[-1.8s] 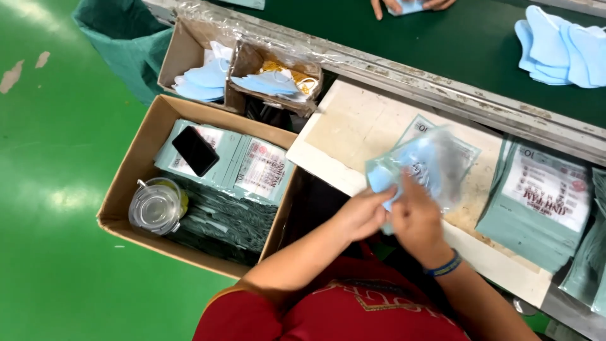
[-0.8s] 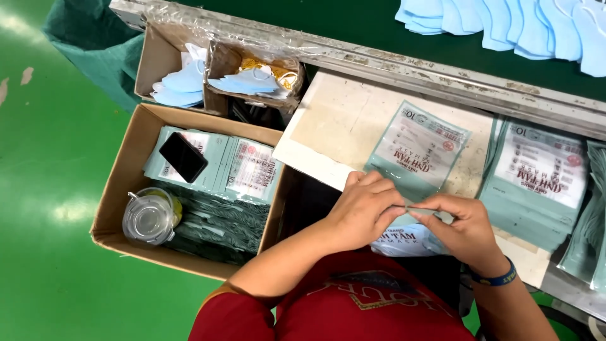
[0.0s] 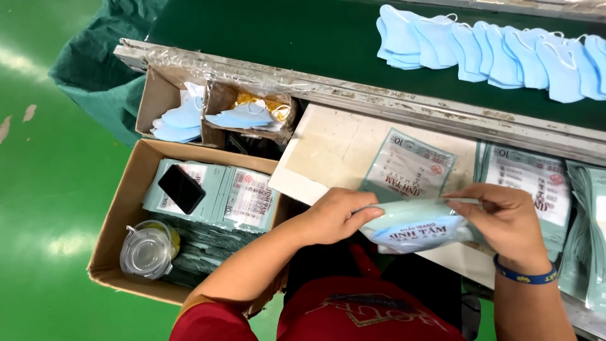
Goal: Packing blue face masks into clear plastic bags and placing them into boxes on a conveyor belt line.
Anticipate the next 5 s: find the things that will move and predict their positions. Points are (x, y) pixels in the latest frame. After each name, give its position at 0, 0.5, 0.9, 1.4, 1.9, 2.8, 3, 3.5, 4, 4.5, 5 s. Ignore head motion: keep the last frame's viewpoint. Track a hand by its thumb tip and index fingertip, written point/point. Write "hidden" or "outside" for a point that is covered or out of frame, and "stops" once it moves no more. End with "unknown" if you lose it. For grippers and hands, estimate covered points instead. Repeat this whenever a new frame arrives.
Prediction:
clear printed bag filled with blue masks: (417, 225) (424, 223) (390, 180) (245, 50) stops
clear and green printed mask bag: (409, 168) (409, 168) (409, 168) (409, 168) (409, 168) (409, 168) (409, 168) (409, 168) (409, 168) (409, 162) (408, 193)
stack of blue face masks: (417, 40) (417, 40) (417, 40) (417, 40) (430, 53) (355, 190) (371, 174) (386, 170) (353, 207) (391, 256) (372, 201)
left hand: (380, 217)/(371, 213) (405, 207)/(403, 200) (351, 149)/(357, 144) (384, 48)/(356, 45) (428, 60)/(401, 24) (351, 206)/(336, 164) (367, 206)/(354, 162) (373, 198)/(367, 164) (347, 219)/(354, 208) (379, 256)/(392, 241) (371, 203)/(377, 185)
right hand: (459, 205)/(453, 195) (451, 209)/(447, 200) (433, 162)/(433, 143) (434, 73)/(452, 56) (450, 77)/(471, 56) (365, 201)/(368, 160) (381, 194)/(382, 171) (376, 190)/(375, 177) (430, 206)/(426, 194) (413, 194)/(413, 186) (406, 186)/(401, 174)

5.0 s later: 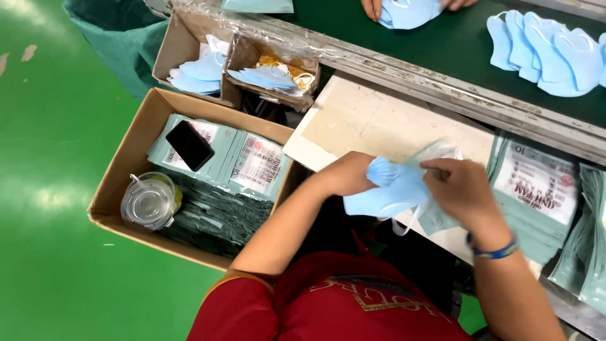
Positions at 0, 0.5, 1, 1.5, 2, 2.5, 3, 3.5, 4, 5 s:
clear and green printed mask bag: (437, 185) (434, 209) (429, 234) (413, 214) outside stops
stack of blue face masks: (388, 189) (453, 206) hidden hidden hidden hidden hidden hidden hidden hidden
stack of blue face masks: (540, 52) (540, 52) (540, 52) (540, 52) (549, 28) (558, 5) (432, 132) (405, 164) (384, 205) (411, 231)
stack of green printed bags: (533, 194) (533, 194) (533, 194) (533, 194) (533, 194) (533, 194) (533, 194) (533, 194) (560, 175) (457, 147)
left hand: (386, 191)/(394, 174) (415, 228)/(422, 225) (417, 222)/(424, 201) (397, 179)/(397, 175) (409, 58)/(400, 22) (520, 27)/outside (399, 155)/(409, 111) (391, 175)/(393, 145) (361, 205)/(371, 194) (383, 228)/(395, 225)
right hand: (426, 178)/(422, 164) (392, 237)/(383, 212) (425, 216)/(423, 213) (457, 202)/(455, 190) (525, 58)/(552, 61) (520, 39)/(536, 36) (430, 166)/(434, 129) (396, 176)/(410, 157) (484, 194)/(507, 179) (437, 189)/(442, 189)

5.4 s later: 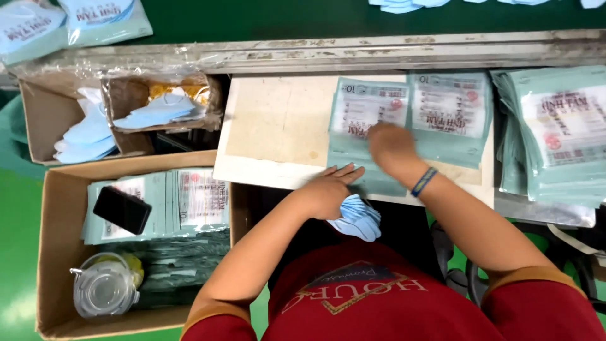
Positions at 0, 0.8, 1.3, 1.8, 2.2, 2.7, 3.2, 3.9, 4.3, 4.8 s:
stack of blue face masks: (357, 217) (363, 225) (359, 225) (333, 165) (357, 163) hidden hidden hidden hidden hidden
clear and green printed mask bag: (369, 128) (380, 133) (370, 129) (371, 144) (356, 164) (364, 199) (295, 121) hidden hidden hidden
stack of blue face masks: hidden hidden hidden outside outside outside outside outside (302, 55) (279, 146)
left hand: (334, 215)/(344, 208) (349, 223)/(355, 217) (342, 220)/(347, 219) (334, 167)/(334, 151) (349, 176)/(359, 167) (348, 193)/(340, 168) (243, 118)/(249, 123) outside (299, 80)/(270, 27) (300, 170)/(274, 127)
right hand: (374, 148)/(375, 144) (381, 170)/(386, 169) (371, 149)/(364, 139) (364, 146)/(361, 132) (336, 215)/(331, 206) (371, 181)/(385, 180) (389, 108)/(387, 90) (388, 6)/(392, 2) (332, 77)/(327, 54) (301, 162)/(294, 124)

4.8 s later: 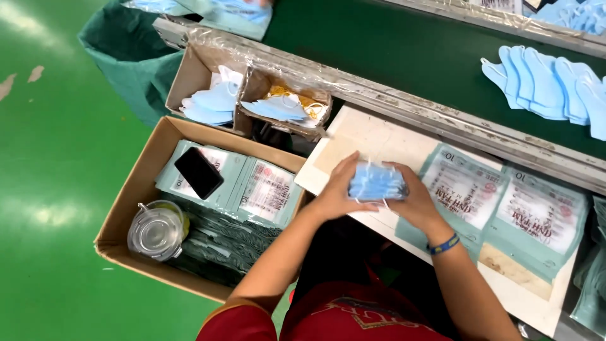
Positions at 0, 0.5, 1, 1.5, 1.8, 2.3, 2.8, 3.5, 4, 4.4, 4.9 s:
stack of blue face masks: (377, 182) (371, 208) (385, 187) (375, 183) (370, 184) (418, 187) (412, 259) (420, 239) (425, 199) (450, 229) hidden
clear and green printed mask bag: (456, 194) (456, 194) (456, 194) (456, 194) (456, 194) (456, 194) (448, 190) (440, 198) (458, 186) (429, 236) (439, 250)
left hand: (373, 210)/(365, 163) (358, 200)/(366, 183) (368, 184)/(376, 163) (363, 185)/(364, 165) (355, 182)/(361, 167) (384, 203)/(390, 196) (392, 247)/(410, 231) (399, 236)/(406, 229) (416, 195)/(421, 185) (420, 234)/(428, 229) (442, 237)/(447, 211)
right hand: (377, 204)/(384, 168) (391, 216)/(386, 178) (389, 189)/(391, 170) (374, 201)/(381, 182) (381, 198)/(382, 181) (390, 224)/(389, 209) (435, 223)/(436, 216) (448, 202)/(437, 196) (422, 207)/(434, 177) (403, 252)/(410, 245) (448, 238)/(444, 223)

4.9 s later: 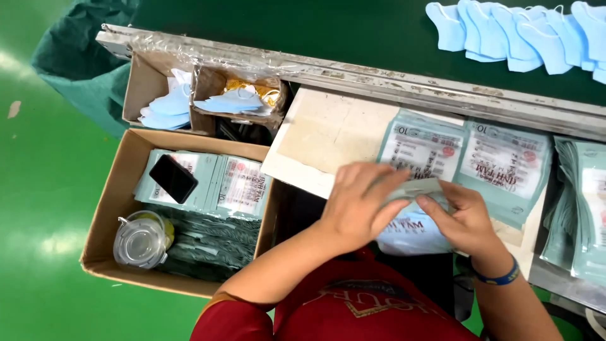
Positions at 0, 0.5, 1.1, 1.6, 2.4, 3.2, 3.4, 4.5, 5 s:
clear and green printed mask bag: (413, 218) (409, 212) outside stops
stack of blue face masks: (469, 28) (469, 28) (469, 28) outside (346, 150) (332, 204) (349, 212) (375, 174) (454, 214)
clear and green printed mask bag: (421, 150) (421, 150) (421, 150) (421, 150) (421, 150) (421, 150) (416, 159) (433, 143) (419, 204)
left hand: (407, 205)/(408, 178) (377, 184)/(374, 179) (443, 24)/(416, 11) (474, 23)/outside (348, 158)/(338, 123) (323, 207)/(333, 183) (331, 214)/(344, 183) (375, 163)/(376, 153) unknown
right hand: (422, 204)/(417, 190) (434, 185)/(440, 179) (500, 44)/(532, 43) (512, 34)/(534, 33) (350, 160)/(352, 138) (401, 195)/(398, 182) (414, 196)/(414, 188) (392, 158)/(394, 137) (370, 230)/(365, 203)

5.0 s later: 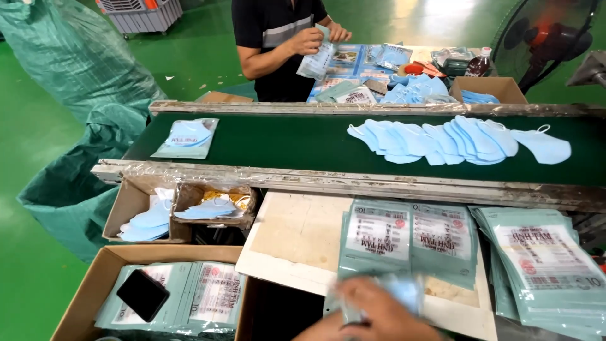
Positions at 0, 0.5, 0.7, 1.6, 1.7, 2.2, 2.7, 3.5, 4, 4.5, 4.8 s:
clear and green printed mask bag: (379, 296) (370, 319) (362, 323) (377, 310) (351, 235) (272, 164) stops
stack of blue face masks: (473, 140) (473, 140) (473, 140) (473, 140) (473, 140) (435, 147) (407, 142) (305, 270) (321, 278) (295, 290) (370, 327)
right hand: (343, 330)/(334, 302) (372, 323)/(366, 316) (369, 316)/(368, 309) (393, 277)/(392, 274) (405, 222)/(405, 203) (445, 160)/(458, 161) (422, 157)/(433, 151) (322, 281)/(325, 261) (330, 286)/(333, 266) (379, 294)/(374, 283) (381, 282)/(382, 280)

